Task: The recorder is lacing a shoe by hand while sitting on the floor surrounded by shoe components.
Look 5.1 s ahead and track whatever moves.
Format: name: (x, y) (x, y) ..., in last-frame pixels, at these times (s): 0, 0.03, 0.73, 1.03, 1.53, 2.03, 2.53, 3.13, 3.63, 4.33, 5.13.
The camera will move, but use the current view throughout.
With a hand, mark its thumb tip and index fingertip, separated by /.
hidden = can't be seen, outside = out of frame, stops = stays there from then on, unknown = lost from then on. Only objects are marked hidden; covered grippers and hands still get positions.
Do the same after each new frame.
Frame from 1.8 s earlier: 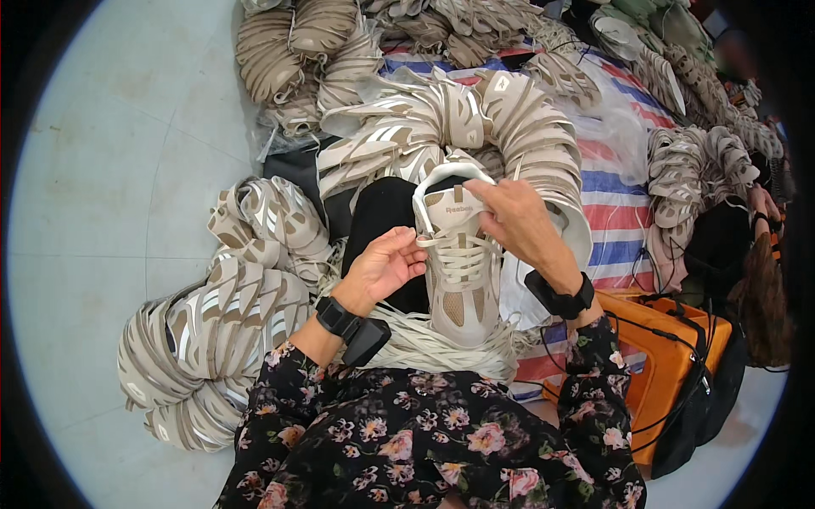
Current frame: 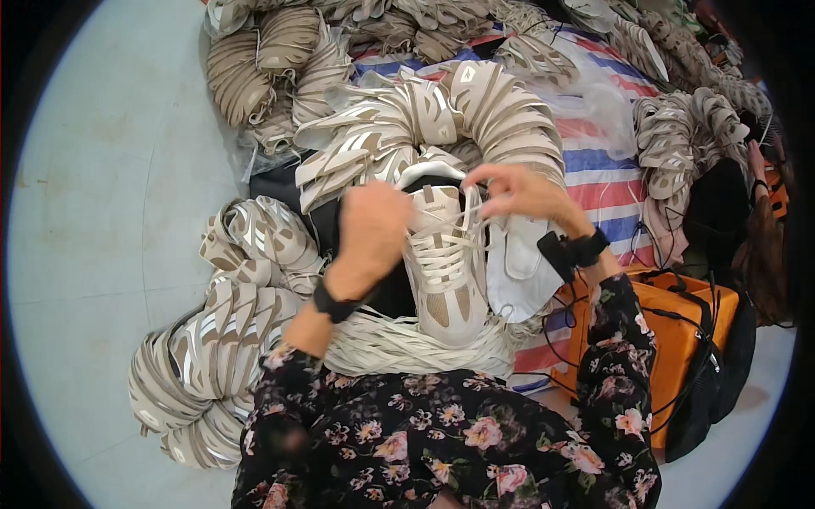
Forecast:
flat cream shoelace: (441, 244) (442, 244) (441, 242) (441, 239) (436, 245) (440, 242) (441, 244) (443, 245) (437, 244) (434, 263) (447, 244)
left hand: (407, 213)/(403, 213) (382, 207)/(378, 208) (398, 227)/(394, 197) (294, 213)/(291, 195) (390, 231)/(393, 233) (187, 291)/(186, 285) (220, 257)/(225, 246) (430, 200)/(437, 206) (381, 215)/(385, 223) (406, 237)/(408, 248) (417, 254)/(406, 250)
right hand: (488, 213)/(480, 194) (494, 201)/(485, 184) (489, 257)/(491, 244) (492, 226)/(489, 210) (466, 230)/(468, 222) (649, 167)/(649, 167) (621, 207)/(614, 190) (480, 224)/(478, 228) (468, 204)/(471, 197) (425, 237)/(420, 229) (562, 179)/(569, 154)

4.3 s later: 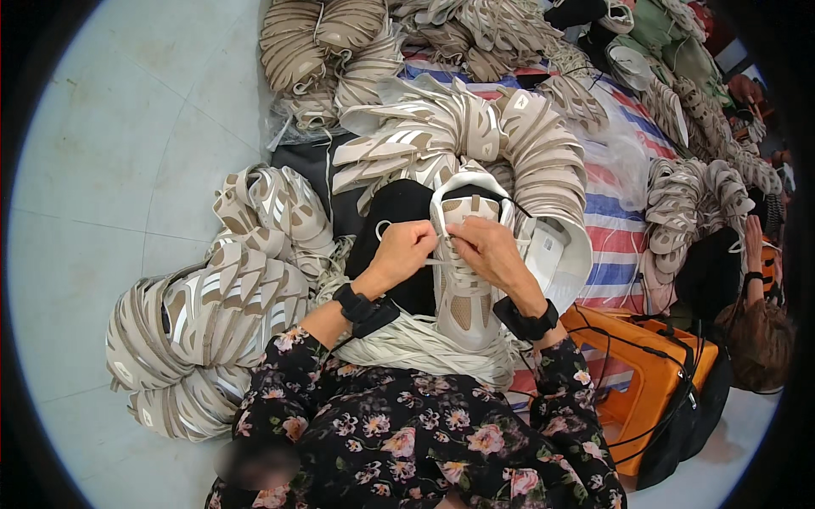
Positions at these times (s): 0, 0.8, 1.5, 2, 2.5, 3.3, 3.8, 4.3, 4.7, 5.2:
beige and white sneaker upper: (467, 270) (471, 263) (473, 264) (473, 264) (469, 262) (474, 264) (473, 264) (467, 262) (470, 261) (472, 254)
flat cream shoelace: (460, 267) (471, 253) (473, 261) (474, 254) (463, 247) (479, 250) (473, 251) (469, 251) (470, 250) (440, 265)
left hand: (437, 238)/(436, 249) (447, 256)/(437, 250) (487, 234)/(488, 231) (456, 210)/(454, 205) (292, 234)/(289, 225) (446, 225)/(445, 207) (445, 238)/(446, 229) (307, 255)/(309, 250) (330, 228)/(327, 224) (355, 215)/(343, 209)
right hand: (458, 241)/(454, 233) (586, 215)/(597, 195) (509, 237)/(502, 209) (509, 235)/(504, 215) (512, 229)/(505, 215) (624, 259)/(630, 249) (525, 239)/(521, 235) (512, 232)/(510, 236) (510, 229)/(513, 227) (443, 281)/(443, 264)

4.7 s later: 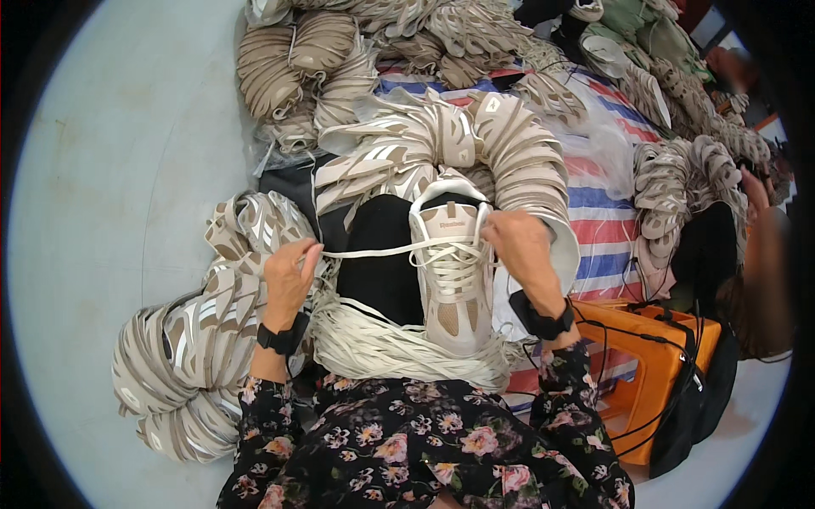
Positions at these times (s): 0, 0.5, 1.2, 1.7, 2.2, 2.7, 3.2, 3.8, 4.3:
flat cream shoelace: (452, 257) (422, 275) (438, 275) (442, 278) (445, 269) (455, 255) (455, 269) (451, 254) (454, 255)
left hand: (316, 248)/(312, 244) (336, 234)/(325, 228) (415, 243)/(415, 255) (417, 235)/(414, 234) (411, 239)/(402, 233) (424, 215)/(418, 211) (469, 233)/(468, 228) (387, 256)/(396, 214) (415, 268)/(412, 260)
right hand: (492, 233)/(494, 230) (428, 290)/(426, 273) (442, 258)/(437, 231) (437, 255)/(430, 235) (439, 238)/(437, 233) (496, 224)/(500, 208) (484, 229)/(487, 226) (489, 253)/(480, 227) (477, 268)/(488, 254)

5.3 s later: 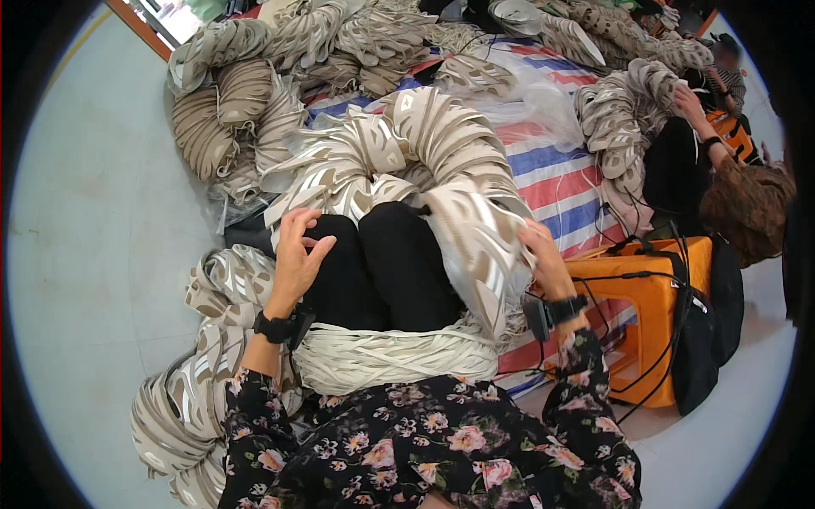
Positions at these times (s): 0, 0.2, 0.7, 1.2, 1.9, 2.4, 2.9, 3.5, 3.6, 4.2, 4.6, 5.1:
beige and white sneaker upper: (478, 252) (485, 263) (481, 281) (472, 291) (474, 276) (500, 254) (514, 250) hidden hidden hidden hidden hidden
curved bundle of shoe uppers on a black cord: (401, 159) (401, 159) (401, 159) (401, 159) (401, 159) (403, 157) (369, 171) (371, 172) (370, 172) (375, 173) (362, 175) (378, 169)
left hand: (333, 239)/(322, 212) (336, 237)/(331, 218) (357, 195)/(361, 178) (421, 214)/(424, 211) (403, 201)/(404, 217) (339, 219)/(342, 209) (321, 300)/(312, 280) (295, 316)/(284, 297) (294, 317)/(282, 297) (295, 330)/(281, 312) (318, 302)/(312, 283) (358, 246)/(361, 241)
right hand: (520, 230)/(509, 226) (530, 248)/(519, 241) (526, 285)/(518, 275) (496, 299)/(502, 285) (489, 273)/(497, 245) (513, 224)/(517, 215) (497, 186)/(496, 171) (457, 203)/(450, 201) (457, 202)/(450, 201) (449, 99)/(464, 103) (425, 107)/(449, 108) (469, 180)/(477, 177)

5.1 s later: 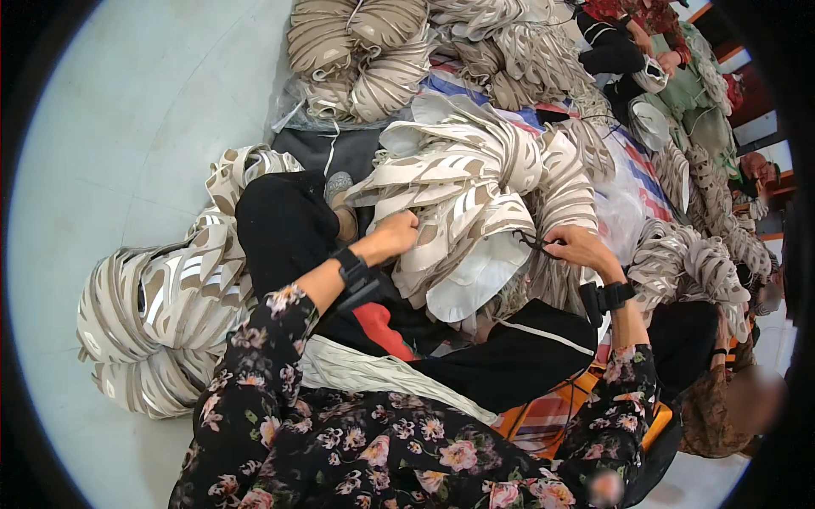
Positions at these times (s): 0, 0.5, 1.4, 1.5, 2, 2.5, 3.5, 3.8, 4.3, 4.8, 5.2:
curved bundle of shoe uppers on a black cord: (490, 191) (494, 186) (432, 179) (449, 191) (434, 184) (429, 176) (426, 180) (423, 181) (425, 181) (410, 170) (415, 169)
left hand: (415, 235)/(416, 231) (416, 223)/(420, 233) (389, 192)/(401, 192) (389, 219)/(405, 220) (397, 229)/(364, 221) (435, 275)/(424, 239) (382, 246)/(378, 200) (364, 222)/(360, 200) (359, 216)/(357, 200) (346, 197)/(344, 192) (395, 231)/(388, 227)
right hand: (547, 249)/(551, 249) (542, 244)/(544, 247) (512, 187)/(517, 182) (485, 232)/(483, 221) (465, 253)/(466, 230) (512, 198)/(516, 192) (400, 229)/(408, 243) (422, 231)/(420, 236) (416, 242)/(414, 246) (407, 254)/(416, 253) (416, 231)/(395, 209)

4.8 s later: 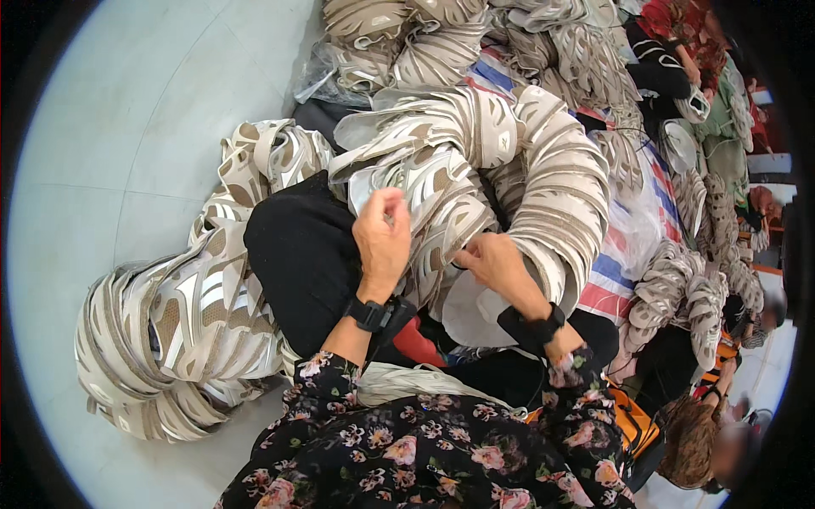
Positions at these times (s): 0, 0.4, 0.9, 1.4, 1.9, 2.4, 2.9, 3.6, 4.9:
curved bundle of shoe uppers on a black cord: (484, 186) (489, 183) (484, 188) (506, 199) (514, 198) (510, 203) (436, 178) (451, 180) (441, 164)
left hand: (401, 201)/(398, 195) (444, 239)/(433, 230) (489, 264)/(466, 241) (466, 242)/(456, 220) (491, 261)/(488, 240) (466, 237)/(464, 216) (309, 106)/(315, 103) (329, 95)/(325, 105) (259, 76)/(291, 97)
right hand: (457, 267)/(465, 264) (466, 241)/(448, 216) (512, 248)/(486, 225) (567, 309)/(577, 293) (542, 326)/(554, 293) (612, 302)/(614, 289) (613, 332)/(613, 317) (645, 358)/(642, 350) (521, 269)/(519, 265)

